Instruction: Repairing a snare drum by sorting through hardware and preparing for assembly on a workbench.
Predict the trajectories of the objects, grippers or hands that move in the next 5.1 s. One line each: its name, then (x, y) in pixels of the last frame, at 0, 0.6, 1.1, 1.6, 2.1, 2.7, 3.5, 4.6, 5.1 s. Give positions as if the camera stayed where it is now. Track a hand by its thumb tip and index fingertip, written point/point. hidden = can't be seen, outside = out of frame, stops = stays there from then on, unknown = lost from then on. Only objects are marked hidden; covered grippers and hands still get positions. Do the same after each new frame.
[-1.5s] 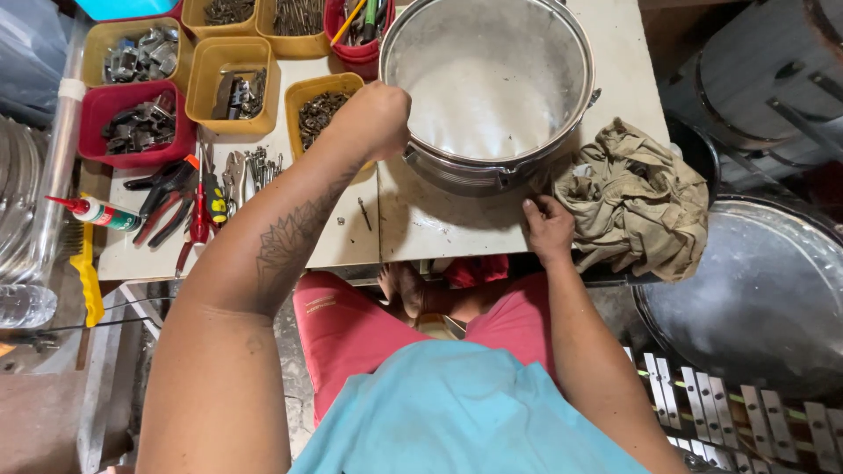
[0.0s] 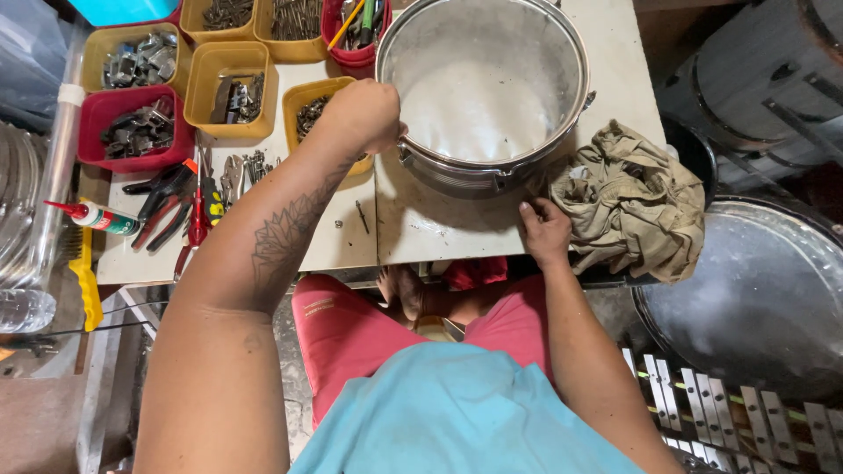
metal snare drum: (482, 87) (483, 85) (475, 77) (468, 77) (457, 78) (433, 81) (452, 67) stops
left hand: (407, 133)/(384, 124) (377, 139)/(403, 119) (413, 158)/(396, 144) (406, 178)/(394, 167) (401, 253)/(393, 241) (426, 304)/(422, 291) (420, 297)/(418, 287) stops
right hand: (524, 204)/(530, 201) (526, 204)/(531, 201) (410, 157)/(412, 145) (369, 131)/(406, 123) (394, 157)/(405, 134) (433, 151)/(447, 147) (497, 123)/(532, 141) (502, 122)/(536, 137) (509, 127)/(530, 126)

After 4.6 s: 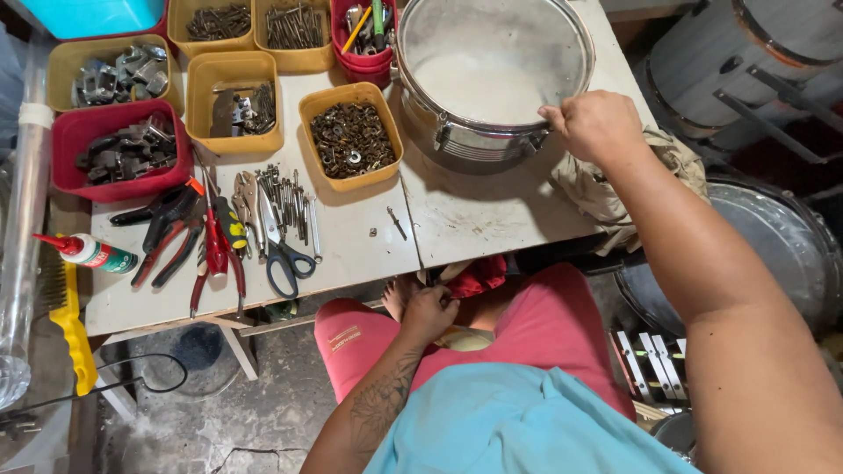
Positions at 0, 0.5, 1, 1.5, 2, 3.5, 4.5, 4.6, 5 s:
right hand: (548, 111)/(575, 124) (553, 115)/(571, 114) (546, 114)/(569, 125) (563, 104)/(571, 131) (544, 146)/(548, 137) stops

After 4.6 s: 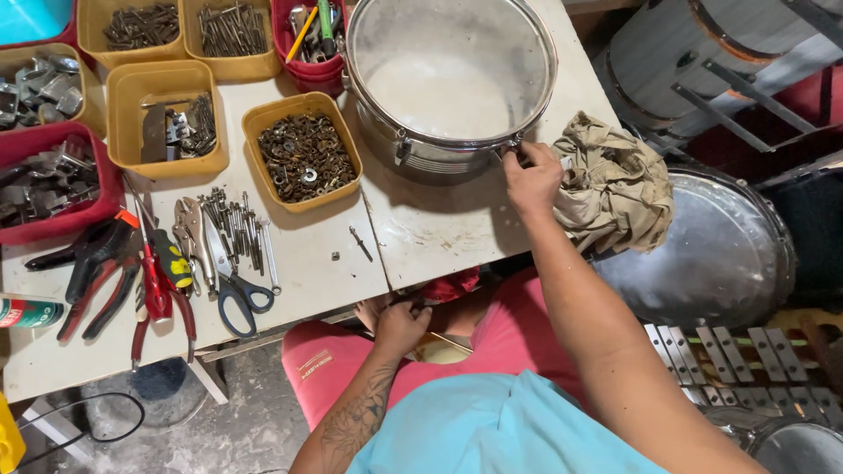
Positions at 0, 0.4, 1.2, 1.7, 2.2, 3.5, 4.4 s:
metal snare drum: (450, 71) (451, 71) (452, 72) (450, 72) (469, 73) stops
crumpled beige cloth: (614, 184) (614, 184) (614, 184) (614, 184) (615, 185) (637, 222) (638, 197)
left hand: (428, 309)/(419, 317) (430, 310)/(418, 317) (430, 309)/(417, 314) (428, 308)/(417, 314) (436, 302)/(432, 304) (613, 203)/(605, 200) (617, 256)/(612, 251)
right hand: (510, 151)/(511, 145) (508, 151)/(514, 145) (510, 151)/(511, 147) (507, 150)/(514, 144) (607, 178)/(621, 166) (644, 259)/(657, 238) (651, 203)/(664, 197)

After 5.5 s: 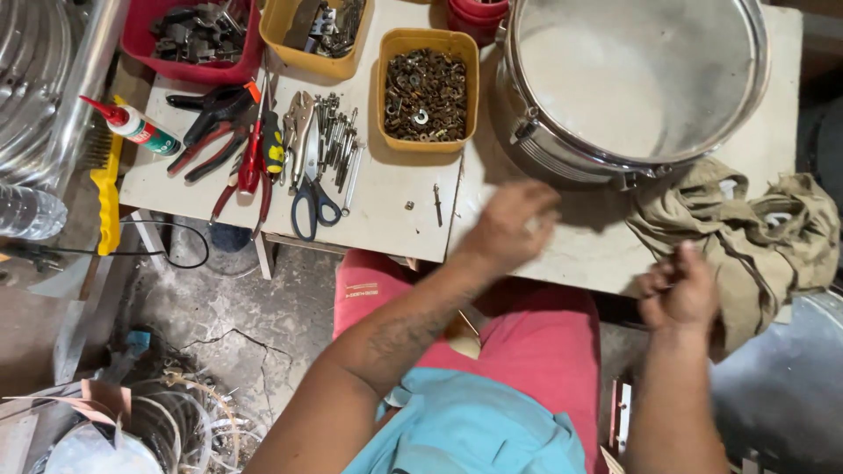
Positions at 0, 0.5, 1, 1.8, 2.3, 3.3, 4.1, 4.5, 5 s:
left hand: (552, 213)/(556, 197) (398, 48)/(395, 28) (406, 71)/(410, 46) (434, 95)/(437, 82) (402, 61)/(413, 58) (429, 112)/(447, 21) (432, 91)/(445, 27) (397, 114)/(443, 33) (426, 70)/(444, 23)
right hand: (686, 243)/(681, 262) (705, 214)/(709, 213) (702, 214)/(711, 207) (696, 205)/(709, 212) (694, 196)/(706, 216) (686, 203)/(706, 214) (691, 194)/(707, 202) (686, 192)/(709, 197) (689, 187)/(704, 210)

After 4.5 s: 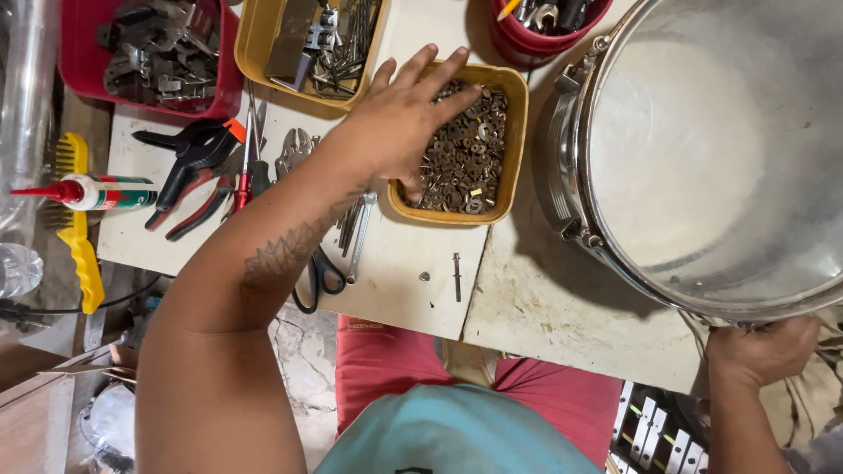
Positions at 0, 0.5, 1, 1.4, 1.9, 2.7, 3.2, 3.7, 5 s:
left hand: (412, 198)/(479, 88) (453, 132)/(482, 72) (418, 176)/(483, 83) (453, 127)/(482, 55) (432, 180)/(496, 80) (451, 167)/(491, 65) (467, 154)/(486, 66) (452, 131)/(481, 59) (443, 201)/(484, 80)
right hand: (757, 288)/(784, 302) (762, 285)/(772, 311) (772, 302)/(770, 315) (771, 295)/(771, 317) (765, 296)/(776, 314) (760, 305)/(777, 317) (767, 307)/(774, 316) (754, 320)/(773, 321) unknown

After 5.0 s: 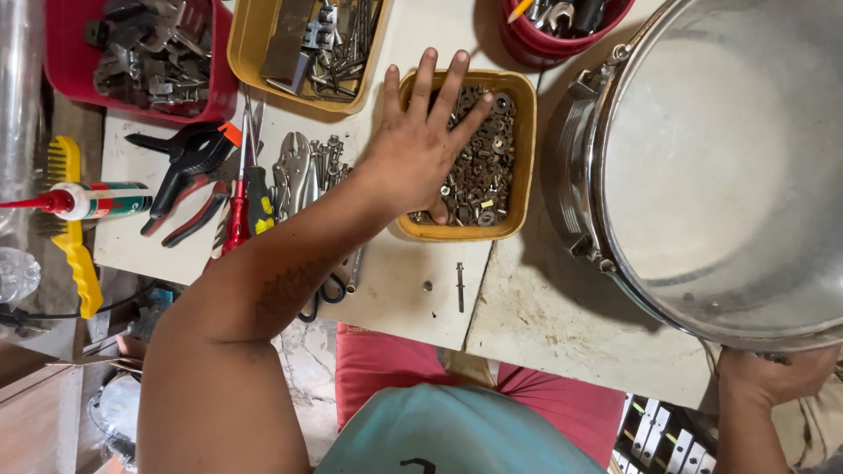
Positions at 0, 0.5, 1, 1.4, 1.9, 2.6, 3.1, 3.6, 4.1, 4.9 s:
left hand: (446, 218)/(493, 92) (497, 217)/(486, 81) (502, 219)/(479, 83) (400, 167)/(480, 83) (500, 197)/(482, 79) (443, 169)/(473, 99) (466, 138)/(470, 99) (552, 226)/(484, 163) (544, 188)/(474, 128) (544, 183)/(463, 135)

